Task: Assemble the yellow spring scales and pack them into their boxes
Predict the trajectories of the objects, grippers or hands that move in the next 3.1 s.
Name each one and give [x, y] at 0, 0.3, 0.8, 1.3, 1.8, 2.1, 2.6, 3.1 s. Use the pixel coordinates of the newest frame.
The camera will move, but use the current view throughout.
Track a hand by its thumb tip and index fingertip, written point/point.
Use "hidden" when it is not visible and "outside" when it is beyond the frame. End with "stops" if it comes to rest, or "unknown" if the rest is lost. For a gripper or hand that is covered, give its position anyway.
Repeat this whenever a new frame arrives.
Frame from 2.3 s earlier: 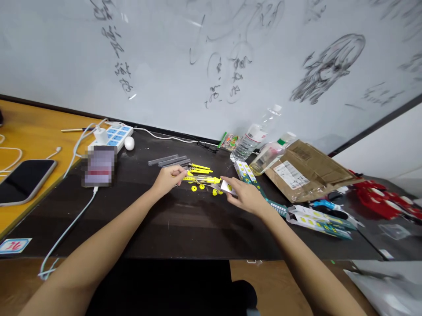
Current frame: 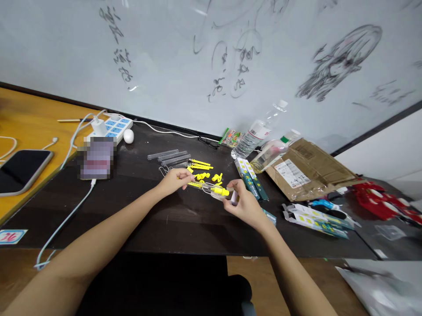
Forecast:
assembled yellow spring scale: [208, 188] [208, 190] [206, 196] [202, 183] [198, 167] [192, 170] [195, 162] hidden
long teal and white scale box: [255, 206] [256, 210] [242, 213] [215, 212] [208, 199] [206, 200] [192, 189] [202, 189]
left hand: [195, 178]/[193, 183] [193, 179]/[192, 183] [196, 184]/[194, 188] [204, 188]/[206, 178] [194, 176]/[193, 160] [188, 168]/[192, 158] [194, 159]/[197, 159] [210, 156]/[212, 161]
right hand: [225, 200]/[228, 189] [218, 199]/[219, 189] [215, 208]/[216, 198] [193, 199]/[195, 190] [195, 172]/[197, 167] [188, 177]/[192, 173] [179, 174]/[195, 152] [199, 172]/[214, 156]

